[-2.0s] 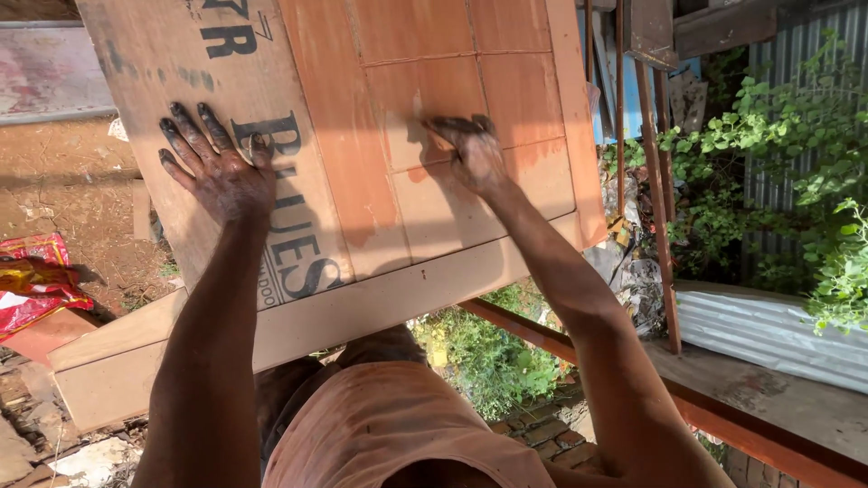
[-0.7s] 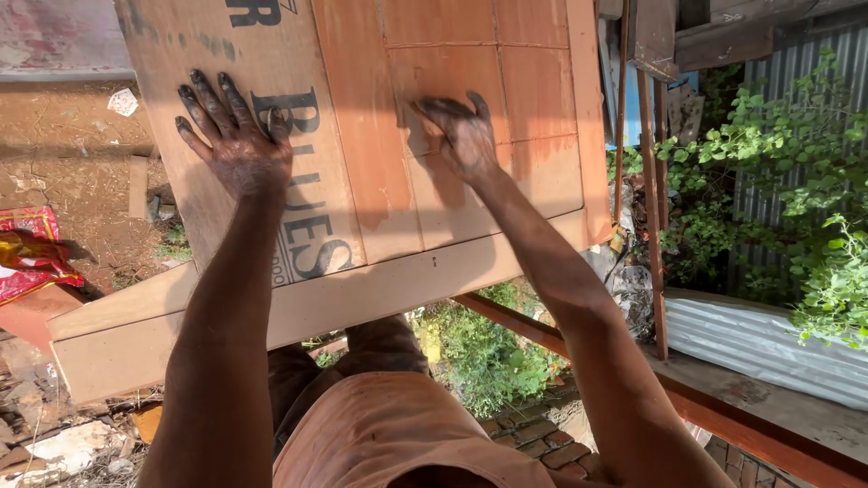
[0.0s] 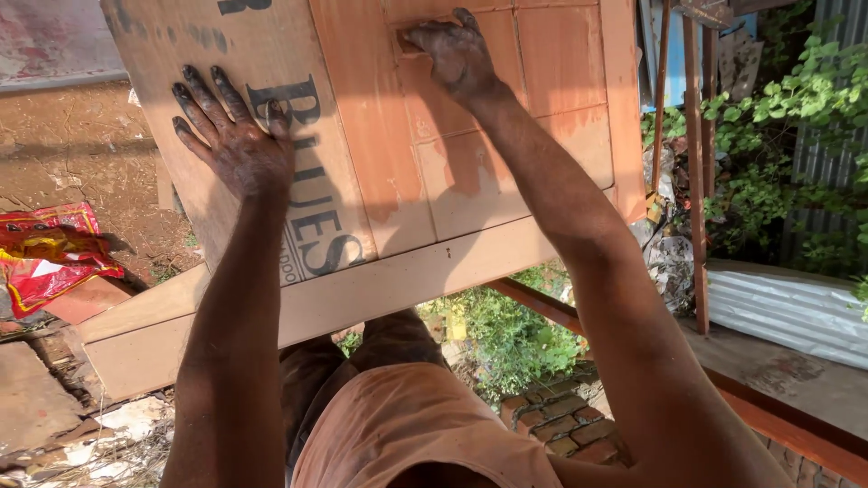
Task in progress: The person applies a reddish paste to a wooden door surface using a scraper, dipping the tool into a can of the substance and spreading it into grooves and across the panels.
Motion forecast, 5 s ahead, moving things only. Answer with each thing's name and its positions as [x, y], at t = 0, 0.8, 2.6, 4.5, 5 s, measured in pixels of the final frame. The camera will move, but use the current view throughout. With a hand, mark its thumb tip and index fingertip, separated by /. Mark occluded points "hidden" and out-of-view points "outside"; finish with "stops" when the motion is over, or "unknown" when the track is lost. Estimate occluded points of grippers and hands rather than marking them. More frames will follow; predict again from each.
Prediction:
flat paste-coated scraper: [410, 41] [414, 141] [373, 214] [359, 186] [382, 162]
left hand: [274, 99]/[211, 67] [269, 97]/[209, 67] [212, 171]/[159, 141] unknown
right hand: [434, 68]/[408, 42] [428, 148]/[414, 129] [399, 206]/[365, 221] [382, 186]/[365, 192] [430, 153]/[383, 182]

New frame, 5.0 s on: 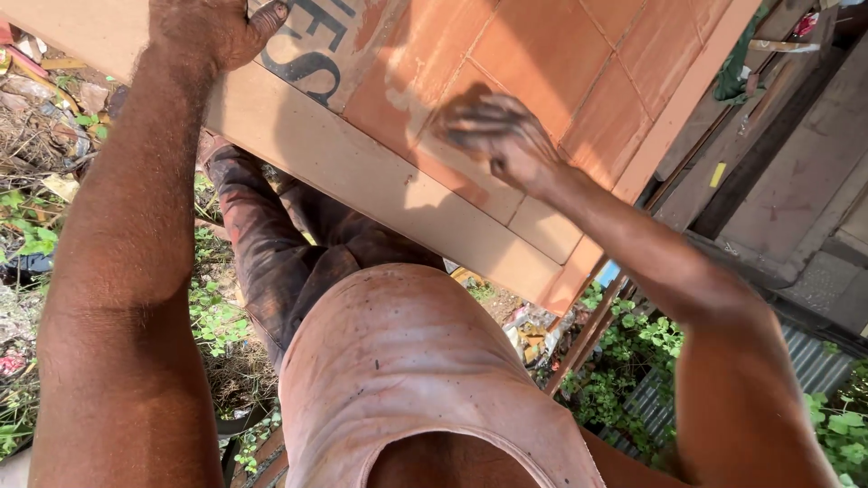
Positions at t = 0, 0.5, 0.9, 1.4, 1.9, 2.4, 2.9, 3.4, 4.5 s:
flat paste-coated scraper: [454, 122] [463, 175] [432, 165] [415, 162] [408, 69] [438, 144] [520, 218] [523, 178] outside
right hand: [493, 143]/[445, 138] [490, 186]/[458, 192] [460, 167]/[417, 168] [426, 174]/[417, 175] [426, 92]/[399, 69] [446, 172]/[434, 130] [503, 199]/[510, 212] [515, 163]/[514, 173] outside

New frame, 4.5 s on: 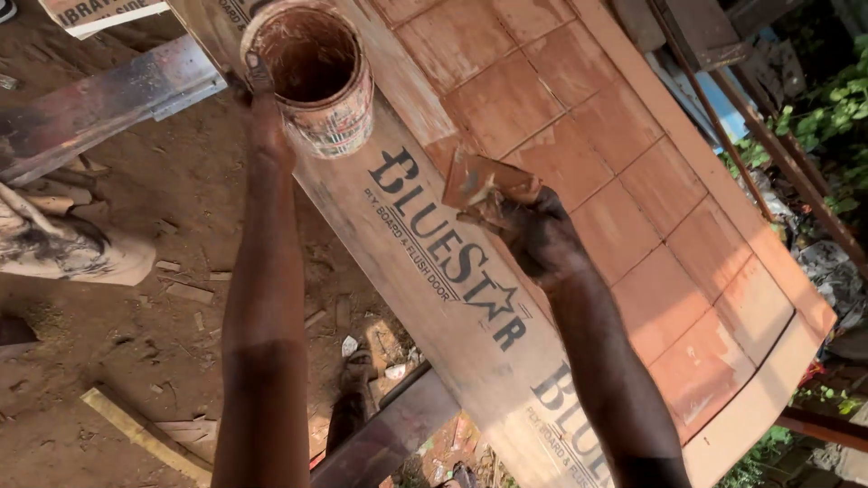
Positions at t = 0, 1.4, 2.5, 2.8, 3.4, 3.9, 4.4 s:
flat paste-coated scraper: [486, 186] [378, 100] [626, 457] [709, 413] [718, 419] [742, 405] [819, 390]
can of reddish paste: [315, 81] [357, 78] stops
left hand: [254, 66]/[241, 63] [321, 69]/[317, 39] [512, 321]/[489, 284] [516, 330]/[489, 292] [528, 337]/[502, 296] [533, 339]/[506, 299] [558, 332]/[527, 289]
right hand: [499, 207]/[492, 183] [391, 109]/[381, 92] [632, 473]/[637, 445] [713, 421]/[700, 402] [713, 440]/[731, 419] [750, 413]/[740, 399] [829, 405]/[805, 379]

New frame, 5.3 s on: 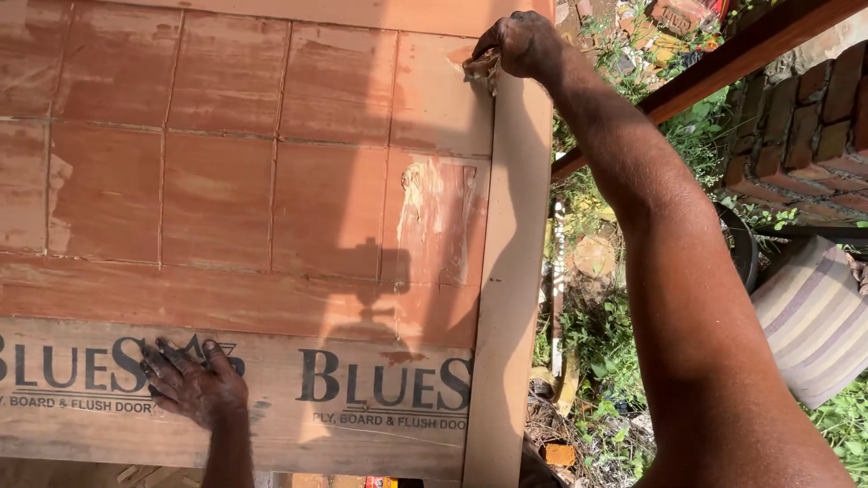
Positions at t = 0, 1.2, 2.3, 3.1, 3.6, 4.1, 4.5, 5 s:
flat paste-coated scraper: [483, 62] [474, 129] [500, 289] [522, 103] [523, 52] [530, 82] [557, 102] [522, 159]
left hand: [209, 339]/[158, 341] [207, 365]/[152, 365] [280, 374]/[228, 386] [286, 367]/[232, 382] [282, 369]/[227, 383] [280, 362]/[224, 374] [284, 344]/[229, 353] [282, 343]/[230, 352]
right hand: [495, 50]/[477, 49] [472, 135]/[484, 125] [531, 295]/[495, 278] [540, 113]/[524, 93] [530, 67]/[529, 67] [549, 88]/[533, 72] [587, 106]/[560, 96] [527, 167]/[522, 162]

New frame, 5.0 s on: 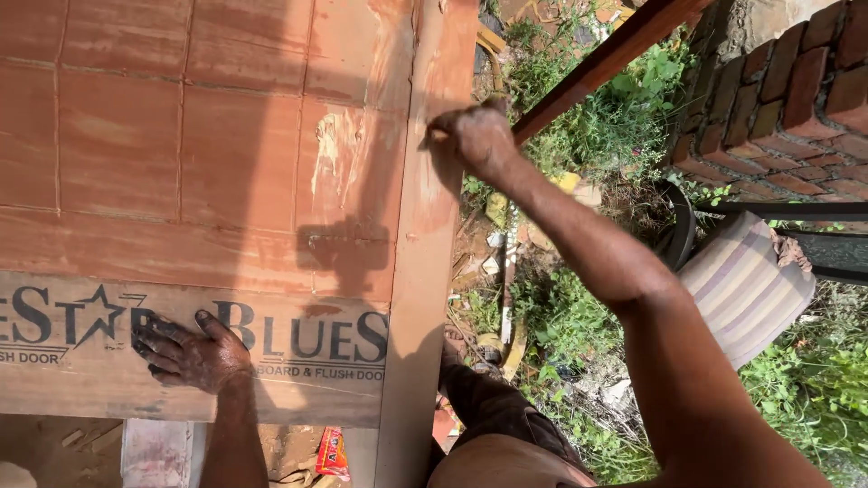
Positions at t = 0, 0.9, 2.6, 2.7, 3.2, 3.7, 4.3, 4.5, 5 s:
flat paste-coated scraper: [437, 131] [432, 10] [422, 24] [409, 7] [437, 28] [389, 196] [419, 262] [402, 330] [427, 84]
left hand: [203, 310]/[150, 320] [208, 335]/[149, 344] [189, 321]/[133, 336] [191, 326]/[135, 339] [211, 319]/[153, 330] [193, 322]/[137, 335] [284, 342]/[239, 331] [277, 340]/[234, 327] [274, 344]/[228, 332]
right hand: [441, 139]/[438, 135] [441, 15]/outside [424, 24]/[424, 21] [416, 25]/[417, 25] [443, 33]/[431, 23] [411, 197]/[386, 201] [439, 280]/[403, 263] [423, 311]/[384, 314] [442, 90]/[416, 81]

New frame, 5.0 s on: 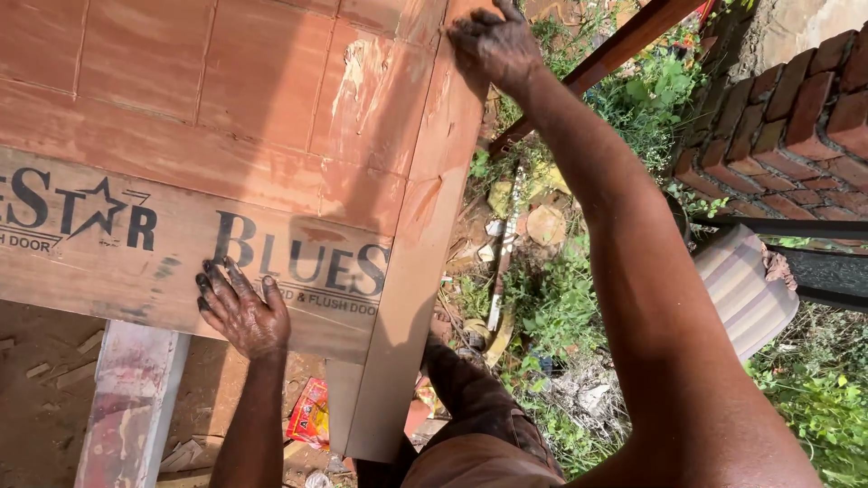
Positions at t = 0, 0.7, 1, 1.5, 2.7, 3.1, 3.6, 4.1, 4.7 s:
flat paste-coated scraper: [464, 38] [401, 280] [383, 301] [413, 206] [358, 446] [379, 355] [385, 381] [404, 303] [385, 375]
left hand: [269, 276]/[225, 256] [270, 267]/[223, 249] [256, 277]/[210, 262] [259, 280]/[212, 266] [241, 277]/[183, 258] [246, 274]/[195, 252] [266, 267]/[219, 244] [262, 270]/[215, 246] [282, 272]/[233, 258]
right hand: [478, 47]/[453, 32] [418, 282]/[397, 276] [411, 304]/[380, 289] [431, 213]/[400, 196] [369, 422]/[336, 427] [401, 359]/[372, 341] [403, 414]/[372, 385] [415, 331]/[392, 305] [407, 384]/[384, 369]

